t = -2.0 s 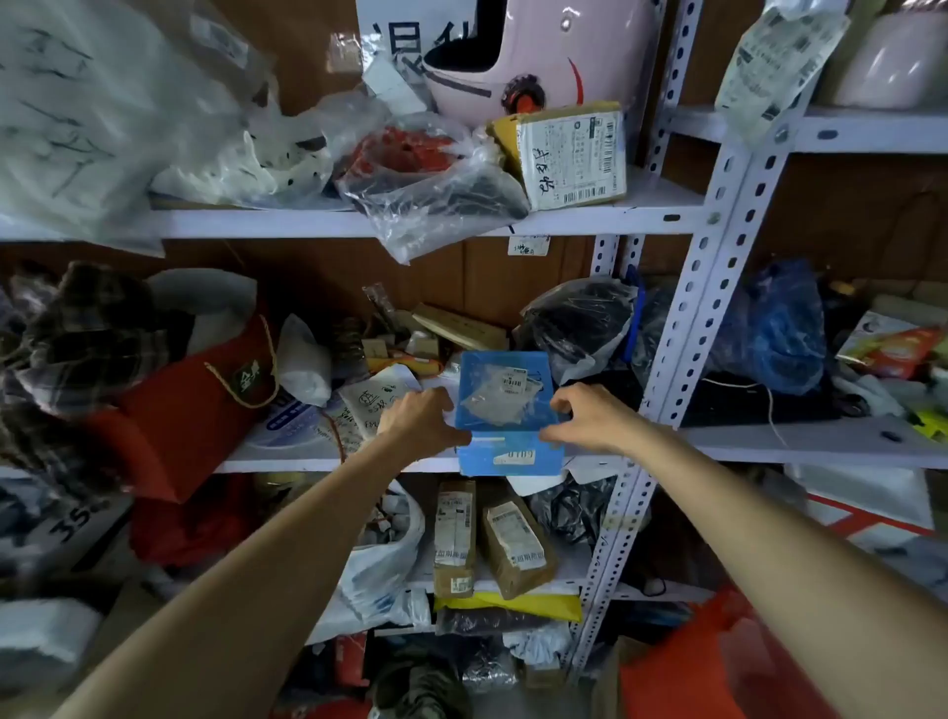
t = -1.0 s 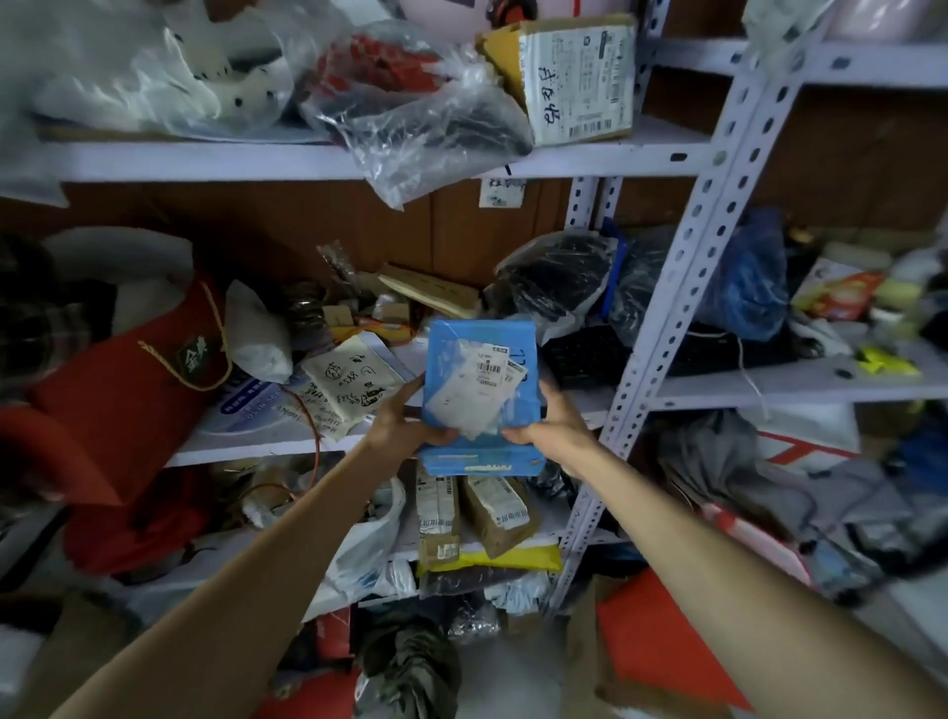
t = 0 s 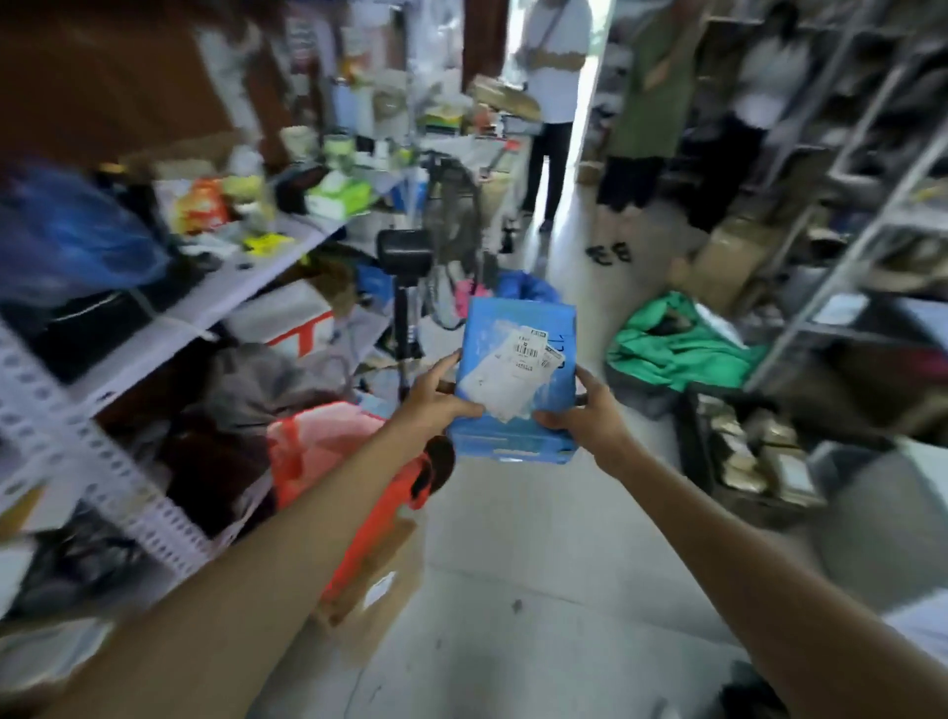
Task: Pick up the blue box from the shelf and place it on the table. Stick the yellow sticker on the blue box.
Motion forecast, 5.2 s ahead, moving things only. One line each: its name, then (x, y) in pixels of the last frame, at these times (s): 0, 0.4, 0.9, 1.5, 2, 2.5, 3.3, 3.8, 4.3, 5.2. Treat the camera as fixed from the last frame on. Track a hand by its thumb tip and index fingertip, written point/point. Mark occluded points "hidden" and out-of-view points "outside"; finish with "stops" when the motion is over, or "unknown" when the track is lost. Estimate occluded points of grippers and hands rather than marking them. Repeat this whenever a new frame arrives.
blue box: (515, 378) (698, 355) (843, 351) outside outside outside outside outside outside outside
left hand: (483, 414)/(470, 351) (659, 372)/(656, 325) (800, 354)/(809, 321) outside outside outside outside outside outside outside
right hand: (536, 417)/(552, 372) (702, 381)/(738, 365) (834, 377)/(875, 374) outside outside outside outside outside outside outside

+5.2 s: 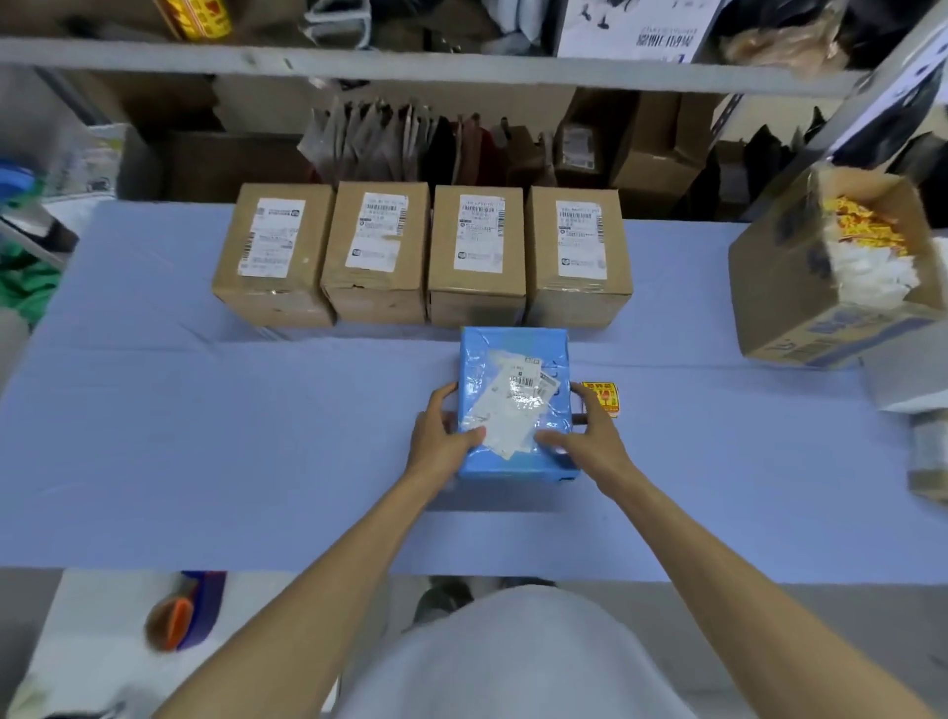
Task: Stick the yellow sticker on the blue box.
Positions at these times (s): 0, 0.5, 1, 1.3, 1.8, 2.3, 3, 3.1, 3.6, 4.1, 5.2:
yellow fragile sticker: (600, 397) (600, 397) (600, 397) (595, 397) (597, 402) (575, 367) (542, 371) (544, 371) (547, 379) (543, 375) (528, 373)
left hand: (485, 430)/(464, 385) (483, 408)/(459, 373) (482, 404)/(459, 373) (481, 401)/(461, 371) (482, 404)/(461, 373) (510, 363)/(496, 337) (515, 359)/(508, 355) (513, 355)/(512, 355) (521, 368)/(525, 383) (525, 364)/(531, 381) (535, 349)/(517, 379)
right hand: (535, 434)/(566, 386) (533, 409)/(565, 370) (563, 393)/(569, 375) (600, 379)/(627, 387) (602, 400)/(621, 391) (574, 363)/(588, 348) (538, 363)/(551, 347) (541, 362)/(550, 348) (544, 370)/(550, 357) (539, 368)/(541, 355) (533, 362)/(531, 370)

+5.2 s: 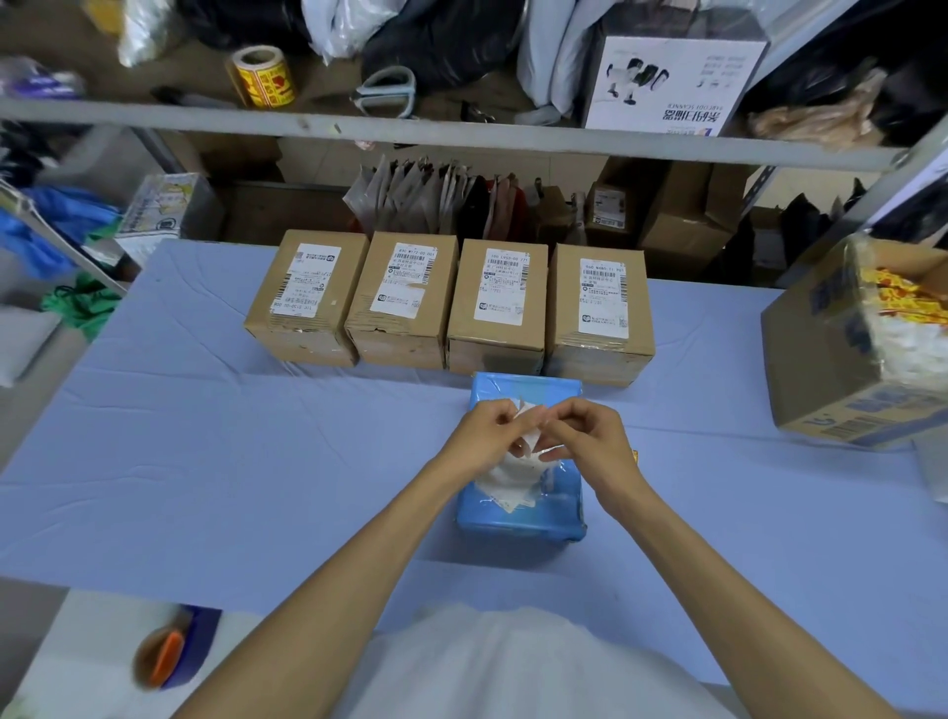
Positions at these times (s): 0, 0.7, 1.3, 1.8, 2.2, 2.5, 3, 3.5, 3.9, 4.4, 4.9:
yellow fragile sticker: (539, 430) (543, 432) (542, 437) (529, 429) (535, 456) (524, 469) (518, 472) stops
white sticker backing paper: hidden (512, 429) (496, 438) (483, 445) (473, 450) hidden hidden hidden hidden hidden (513, 419)
left hand: (546, 406)/(527, 435) (498, 408)/(509, 440) (553, 434)/(543, 433) (523, 429)/(519, 425) (506, 454)/(505, 448) (509, 465)/(500, 459) (511, 479)/(496, 463) (508, 470)/(485, 459) (506, 449)/(479, 454) (477, 442)/(474, 427) (525, 421)/(519, 410)
right hand: (544, 420)/(541, 427) (568, 430)/(564, 432) (558, 429)/(551, 433) (546, 433)/(553, 431) (553, 454)/(557, 456) (535, 474)/(545, 474) (523, 483)/(537, 478) (512, 480)/(550, 477) (512, 449)/(548, 470) (544, 445)/(553, 464) (529, 429)/(524, 418)

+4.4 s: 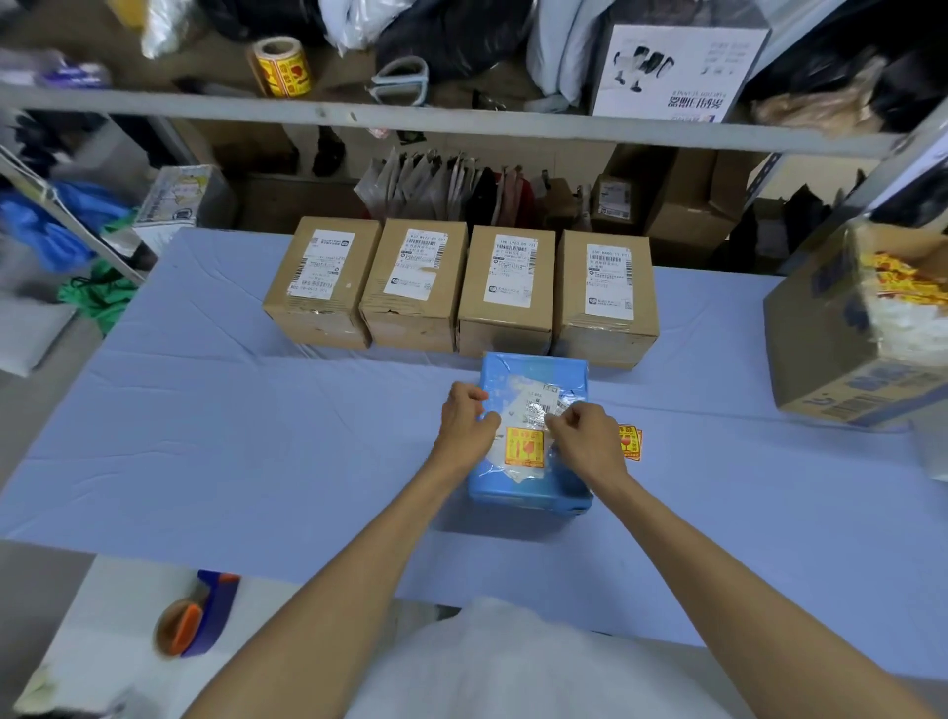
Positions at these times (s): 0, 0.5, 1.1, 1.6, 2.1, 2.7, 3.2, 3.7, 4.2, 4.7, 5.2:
blue box: (530, 430) (530, 430) (530, 430) (530, 430) (530, 430) (530, 430) (532, 426) (551, 425) (720, 431) (738, 325) (715, 315)
yellow fragile sticker: (524, 446) (524, 446) (524, 446) (524, 446) (524, 446) (524, 446) (524, 446) (544, 446) (719, 447) (742, 335) (725, 321)
white sticker backing paper: hidden (523, 389) (584, 388) (734, 388) (931, 351) hidden hidden hidden hidden hidden hidden
left hand: (488, 416)/(485, 402) (534, 391)/(529, 381) (590, 377)/(591, 368) (728, 382)/(740, 385) (862, 331)/(862, 323) (650, 330)/(655, 322) (502, 432)/(482, 411) (524, 437)/(506, 391) (691, 442)/(670, 392) (722, 356)/(704, 312) (706, 337)/(687, 299)
right hand: (551, 420)/(560, 437) (538, 398)/(534, 388) (591, 386)/(588, 375) (734, 385)/(738, 396) (929, 355)/(924, 347) (779, 337)/(782, 318) (560, 442)/(582, 428) (562, 453)/(590, 425) (739, 457)/(776, 437) (763, 352)/(775, 327) (746, 333)/(757, 311)

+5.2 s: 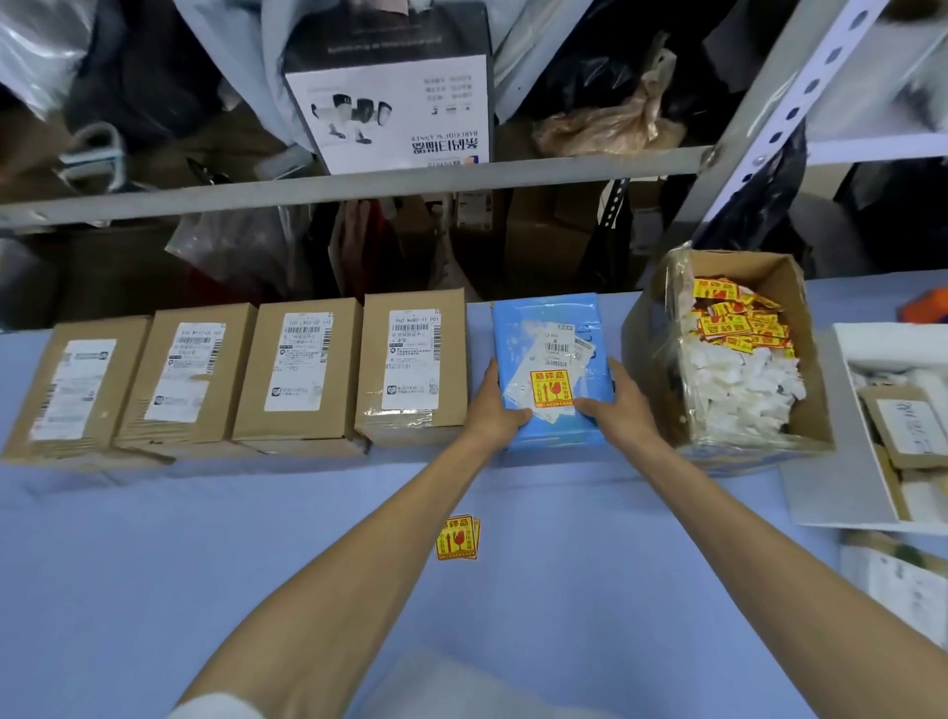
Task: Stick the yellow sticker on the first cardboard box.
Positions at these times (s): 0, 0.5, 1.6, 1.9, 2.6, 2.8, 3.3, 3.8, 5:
yellow fragile sticker: (458, 537) (458, 537) (458, 537) (458, 537) (458, 537) (457, 537) (456, 538) (422, 528) (268, 576)
cardboard box with white label: (413, 368) (413, 368) (423, 442) (393, 548) (327, 570) (330, 572) stops
left hand: (529, 412)/(511, 362) (411, 362)/(400, 330) (379, 498)/(347, 420) (336, 595)/(316, 520) (258, 622)/(248, 557) (280, 601)/(254, 557) (284, 589)/(256, 553) (269, 573)/(244, 522) (244, 585)/(245, 593)
right hand: (575, 399)/(592, 364) (508, 374)/(520, 341) (440, 489)/(473, 401) (410, 609)/(444, 509) (330, 627)/(366, 540) (362, 571)/(373, 555) (445, 541)/(476, 543) (415, 532)/(431, 532) (274, 566)/(292, 538)

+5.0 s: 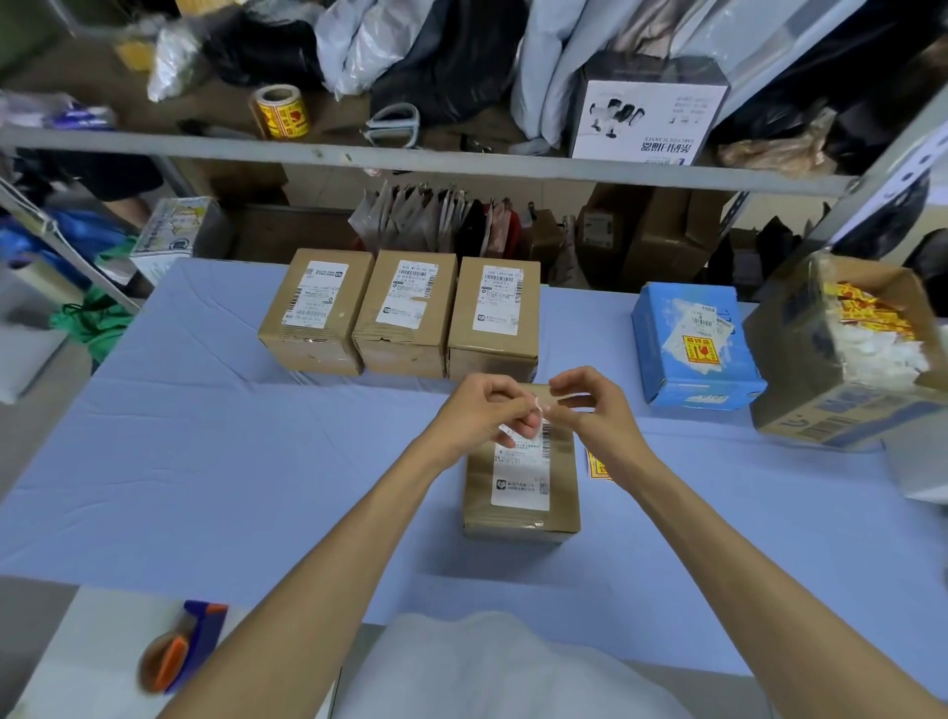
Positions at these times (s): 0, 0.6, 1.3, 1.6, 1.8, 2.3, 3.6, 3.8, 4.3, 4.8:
yellow fragile sticker: (539, 408) (538, 408) (545, 406) (545, 408) (547, 410) (549, 414) (531, 437) (528, 450) (526, 478) (525, 481)
left hand: (536, 401)/(537, 407) (548, 388)/(526, 403) (498, 386)/(508, 407) (493, 402)/(506, 401) (484, 413)/(512, 411) (563, 415)/(549, 406) (515, 437)/(513, 424) (507, 452)/(508, 437) (509, 478)/(489, 455) (511, 487)/(491, 461)
right hand: (540, 404)/(549, 389) (551, 400)/(543, 404) (569, 407)/(565, 411) (567, 407)/(563, 411) (573, 408)/(567, 411) (553, 403)/(549, 405) (541, 438)/(554, 430) (537, 452)/(553, 440) (538, 484)/(554, 471) (528, 497)/(551, 477)

